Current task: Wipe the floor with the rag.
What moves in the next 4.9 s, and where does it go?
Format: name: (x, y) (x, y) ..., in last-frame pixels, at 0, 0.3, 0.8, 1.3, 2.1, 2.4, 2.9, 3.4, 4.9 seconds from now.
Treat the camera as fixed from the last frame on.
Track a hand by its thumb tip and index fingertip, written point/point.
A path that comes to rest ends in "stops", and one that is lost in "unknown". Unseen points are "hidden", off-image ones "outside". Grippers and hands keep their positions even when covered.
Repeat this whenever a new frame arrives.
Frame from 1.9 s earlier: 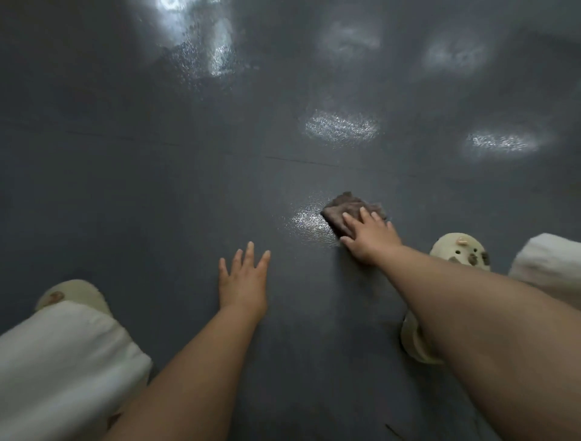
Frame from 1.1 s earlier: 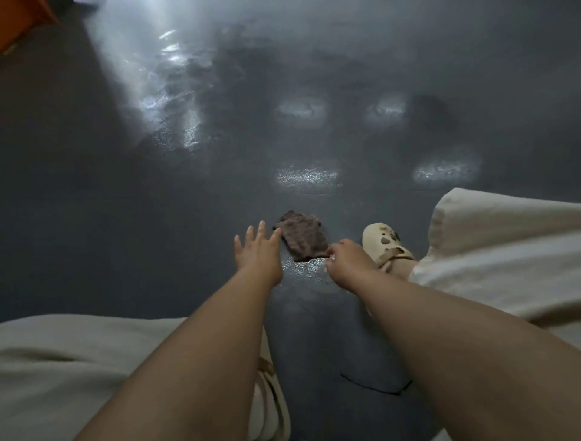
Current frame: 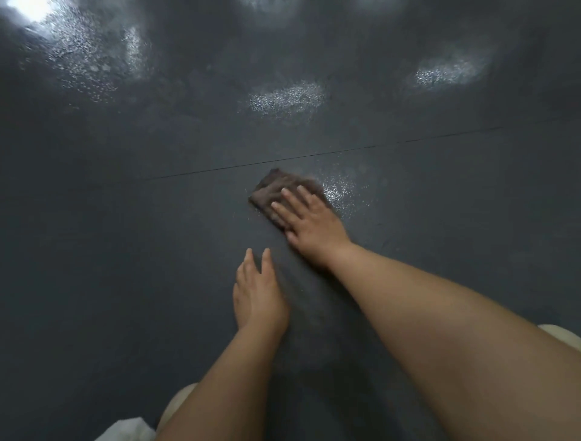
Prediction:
brown rag: (286, 195) (426, 164) (333, 208) (407, 228) (469, 287) (481, 265) (551, 201) (514, 293) (447, 244)
left hand: (278, 284)/(260, 240) (281, 286)/(280, 243) (280, 283)/(278, 243) (280, 291)/(281, 246) (384, 302)/(392, 256) (408, 320)/(412, 259) (408, 322)/(411, 259) (407, 322)/(410, 261) (294, 378)/(284, 319)
right hand: (284, 227)/(273, 197) (402, 183)/(415, 158) (324, 252)/(316, 234) (370, 255)/(369, 235) (425, 309)/(431, 291) (443, 287)/(446, 268) (518, 215)/(533, 193) (459, 288)/(469, 283) (414, 264)/(423, 235)

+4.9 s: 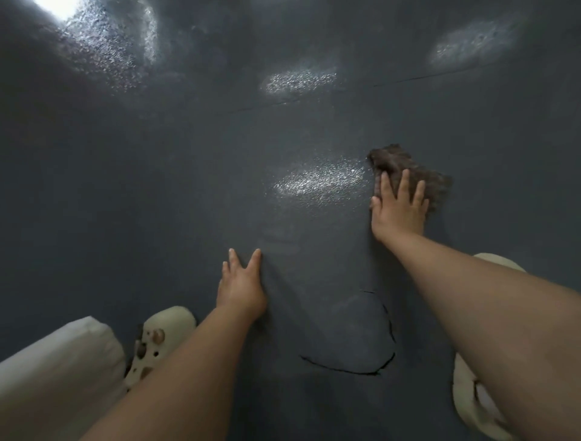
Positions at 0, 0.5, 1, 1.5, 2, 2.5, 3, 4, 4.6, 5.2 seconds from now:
brown rag: (405, 177) (254, 271) (318, 190) (190, 264) (214, 227) (228, 211) (185, 168) (111, 153) (216, 248) (171, 287)
left hand: (260, 290)/(254, 244) (230, 304)/(222, 263) (204, 299)/(194, 260) (172, 287)/(157, 255) (261, 226)/(250, 195) (233, 210)/(228, 198) (188, 163)/(169, 143) (112, 144)/(92, 133) (246, 266)/(235, 230) (199, 287)/(182, 261)
right hand: (374, 197)/(386, 172) (252, 326)/(247, 311) (290, 210)/(297, 183) (196, 281)/(197, 268) (277, 207)/(284, 199) (271, 206)/(279, 194) (259, 196)/(272, 178) (238, 187)/(248, 169) (251, 225)/(257, 201) (247, 254)/(251, 230)

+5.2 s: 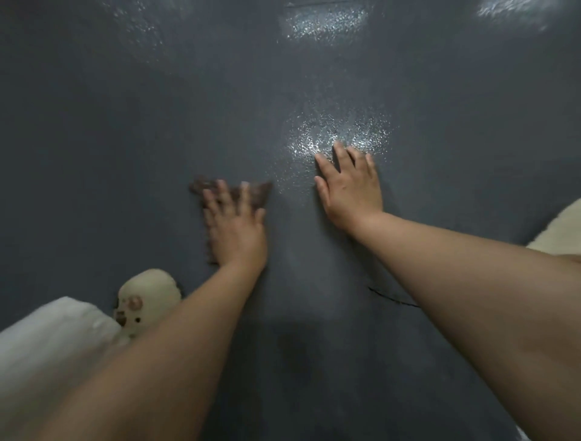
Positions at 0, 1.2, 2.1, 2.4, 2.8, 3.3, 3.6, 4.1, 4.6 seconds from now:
brown rag: (229, 205) (247, 179) (112, 222) (164, 225) (50, 247) (186, 134) (107, 172) (14, 283) (71, 244)
left hand: (259, 208)/(241, 179) (282, 188)/(275, 159) (146, 222)/(114, 205) (203, 239)/(193, 208) (73, 239)/(42, 234) (206, 140)/(205, 115) (129, 171)/(102, 145) (43, 264)/(6, 270) (99, 249)/(61, 231)
right hand: (317, 175)/(320, 151) (287, 149)/(299, 133) (214, 196)/(224, 177) (165, 201)/(174, 176) (156, 198)/(165, 174) (195, 185)/(213, 157) (180, 193)/(182, 159) (175, 249)/(172, 213) (182, 249)/(182, 217)

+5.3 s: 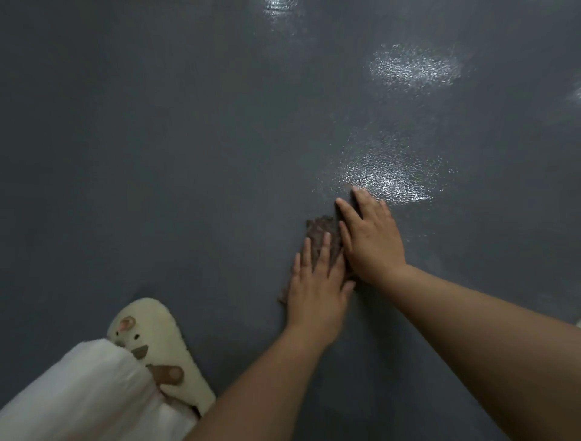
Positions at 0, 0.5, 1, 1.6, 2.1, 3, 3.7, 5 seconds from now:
brown rag: (320, 250) (178, 253) (410, 279) (461, 367) (421, 305) (449, 217) (403, 167) (486, 171)
left hand: (350, 285)/(339, 263) (209, 247)/(174, 243) (412, 304)/(409, 253) (435, 378)/(415, 290) (398, 333)/(380, 284) (391, 304)/(363, 250) (384, 284)/(353, 241) (356, 271)/(328, 222)
right hand: (339, 221)/(341, 208) (352, 244)/(352, 231) (462, 277)/(456, 246) (540, 395)/(519, 345) (456, 322)/(448, 298) (421, 224)/(417, 194) (374, 177)/(375, 144) (456, 171)/(471, 140)

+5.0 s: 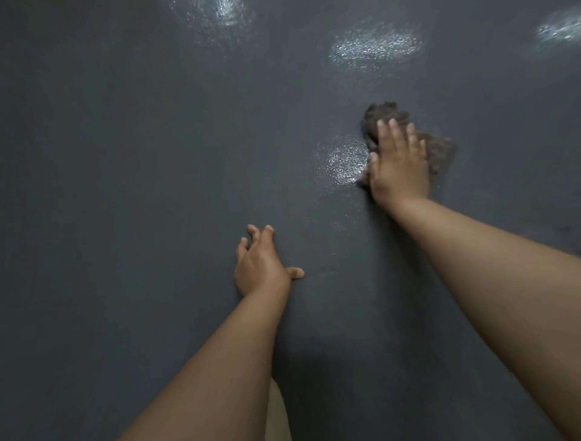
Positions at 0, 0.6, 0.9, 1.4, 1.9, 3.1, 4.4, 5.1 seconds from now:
brown rag: (401, 145) (360, 244) (554, 199) (456, 211) (481, 150) (539, 259) outside outside
left hand: (298, 266)/(265, 223) (308, 262)/(302, 225) (427, 306)/(409, 233) (428, 306)/(416, 236) (425, 303)/(415, 234) (425, 306)/(414, 236) outside (579, 346)/outside
right hand: (373, 151)/(383, 118) (345, 278)/(324, 234) (533, 205)/(541, 167) (425, 242)/(418, 196) (460, 169)/(457, 126) (527, 287)/(508, 252) outside outside

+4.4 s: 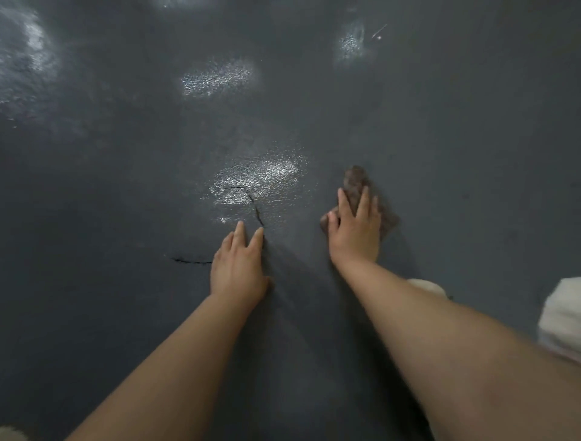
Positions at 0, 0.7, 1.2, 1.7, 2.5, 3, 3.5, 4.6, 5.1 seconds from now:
brown rag: (358, 206) (343, 181) (347, 125) (389, 147) (369, 268) (369, 188) (320, 215) (405, 231) (343, 228)
left hand: (272, 275)/(259, 220) (278, 265)/(269, 210) (274, 257)/(269, 208) (278, 262)/(270, 209) (291, 311)/(276, 240) (285, 310)/(275, 241) (285, 313)/(275, 240) (287, 314)/(274, 240) (241, 303)/(225, 254)
right hand: (332, 216)/(340, 196) (312, 189)/(327, 158) (320, 128)/(336, 100) (366, 144)/(393, 124) (328, 268)/(357, 259) (329, 181)/(357, 160) (289, 231)/(299, 198) (371, 224)/(405, 210) (305, 236)/(327, 210)

